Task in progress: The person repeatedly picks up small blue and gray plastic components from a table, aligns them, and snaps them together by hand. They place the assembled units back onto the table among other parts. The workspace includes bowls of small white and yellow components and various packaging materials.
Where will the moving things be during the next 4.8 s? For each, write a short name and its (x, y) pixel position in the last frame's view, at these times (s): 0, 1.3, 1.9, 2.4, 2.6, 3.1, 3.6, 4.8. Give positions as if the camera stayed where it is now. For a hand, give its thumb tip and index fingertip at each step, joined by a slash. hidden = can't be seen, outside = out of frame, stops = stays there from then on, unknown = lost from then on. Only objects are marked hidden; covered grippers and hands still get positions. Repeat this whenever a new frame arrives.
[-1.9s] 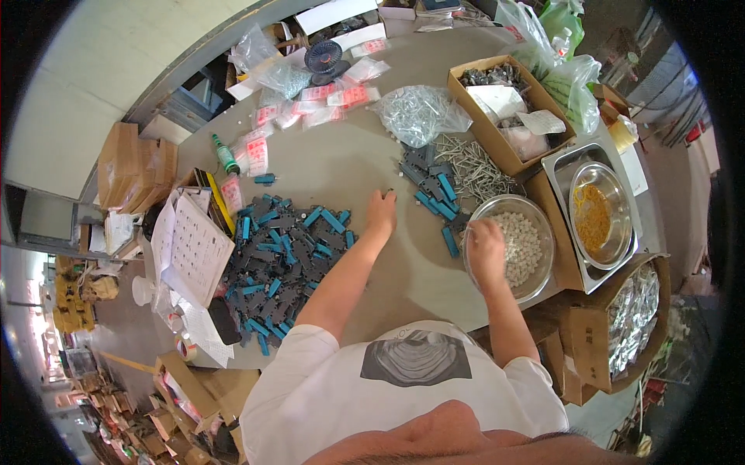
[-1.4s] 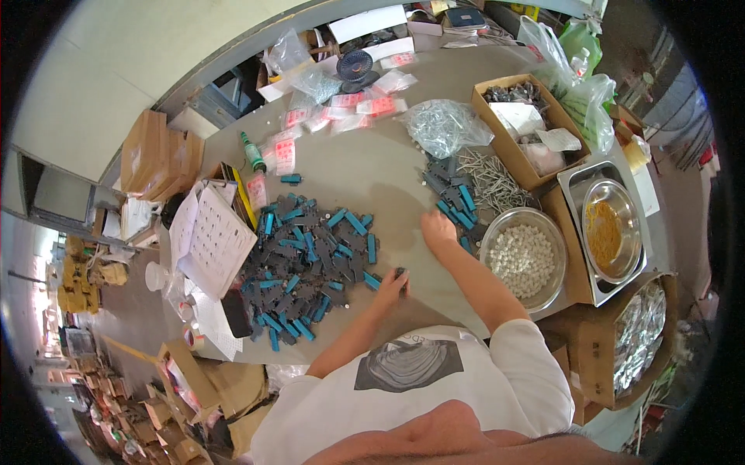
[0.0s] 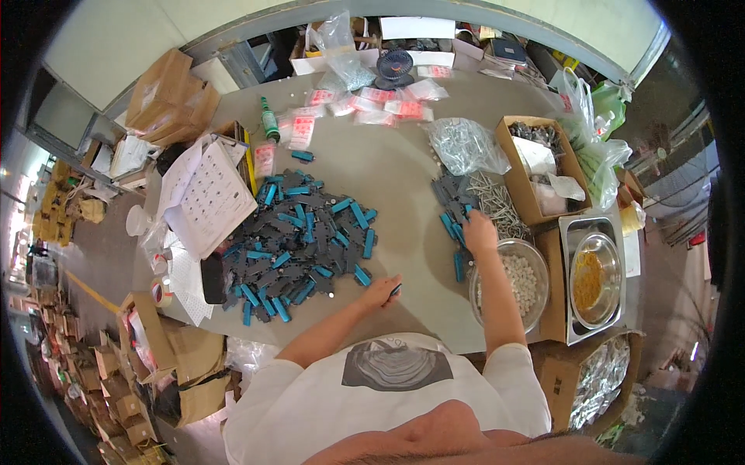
gray plastic housing: (395, 289) (399, 289) (398, 285) (399, 284) (396, 286) (327, 226) hidden hidden
gray and blue plastic component: (468, 213) (406, 292) (403, 292) (406, 291) (402, 293) (328, 229) hidden hidden
blue plastic component: (459, 266) (459, 266) (459, 266) (459, 266) (459, 266) (456, 260) (431, 286) (442, 297)
left hand: (399, 278)/(397, 294) (394, 288)/(404, 282) (396, 284)/(402, 274) (396, 285)/(404, 276) (391, 284)/(399, 277) (334, 230)/(324, 215) (442, 204)/(445, 187) (418, 294)/(422, 266)
right hand: (466, 223)/(473, 218) (409, 300)/(410, 306) (413, 300)/(414, 302) (410, 304)/(409, 302) (407, 305)/(407, 305) (434, 279)/(441, 272) (433, 296)/(435, 285) (441, 304)/(443, 296)

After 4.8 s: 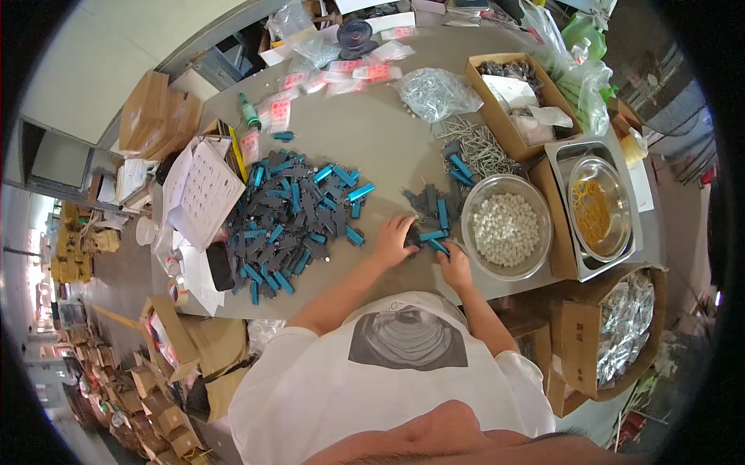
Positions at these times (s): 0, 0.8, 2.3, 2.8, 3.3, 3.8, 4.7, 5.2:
blue plastic component: (439, 246) (420, 247) (384, 245) hidden hidden hidden hidden hidden
blue plastic component: (432, 235) (413, 226) (413, 226) (421, 237) (426, 238) (413, 236) (406, 241) (337, 207)
gray plastic housing: (412, 236) (391, 252) (392, 241) (404, 247) stops
small gray plastic component: hidden (411, 199) (411, 199) (415, 199) (412, 201) (403, 232) (393, 238) hidden
left hand: (414, 247)/(412, 218) (395, 245)/(400, 238) (369, 230)/(372, 232) (414, 204)/(413, 192) (408, 208)/(407, 196) (405, 243)/(405, 222) (399, 238)/(402, 232) (344, 207)/(339, 201)
right hand: (440, 254)/(442, 246) (428, 256)/(425, 246) (407, 253)/(415, 253) (427, 251)/(430, 236) (426, 252)/(427, 246) (415, 247)/(420, 240) (408, 255)/(414, 258) (429, 233)/(426, 222)

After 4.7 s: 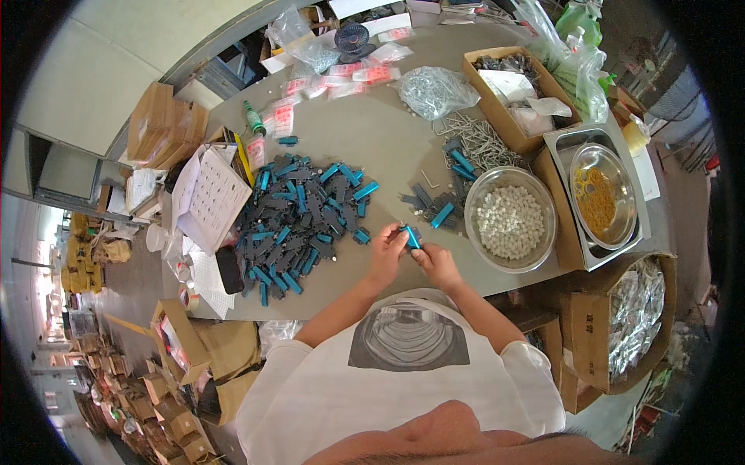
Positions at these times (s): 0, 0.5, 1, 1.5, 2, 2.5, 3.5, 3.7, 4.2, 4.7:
blue plastic component: (411, 237) (343, 206) hidden hidden hidden hidden hidden hidden hidden hidden
blue plastic component: (442, 215) (446, 209) (430, 231) (427, 241) (411, 240) (409, 242) (407, 239) (403, 242) (346, 209) hidden
small gray plastic component: (411, 201) (411, 201) (419, 203) (405, 214) (401, 239) (402, 241) (399, 235) (394, 232) hidden hidden
gray plastic housing: (423, 195) (423, 195) (423, 195) (418, 209) (422, 228) (422, 228) (422, 228) (422, 228) (421, 229) (426, 243)
left hand: (404, 233)/(407, 228) (350, 206)/(345, 200) (412, 205)/(415, 195) (398, 222)/(403, 204) (406, 250)/(404, 229) (405, 248)/(404, 230) (403, 238)/(402, 231) (397, 235)/(397, 230) (357, 210)/(351, 207) (435, 215)/(434, 199)
right hand: (414, 251)/(420, 255) (434, 229)/(432, 219) (443, 235)/(439, 225) (428, 248)/(432, 240) (417, 248)/(416, 244) (415, 251)/(417, 247) (409, 253)/(416, 253) (406, 259)/(411, 260) (412, 246)/(418, 237) (429, 256)/(433, 240)

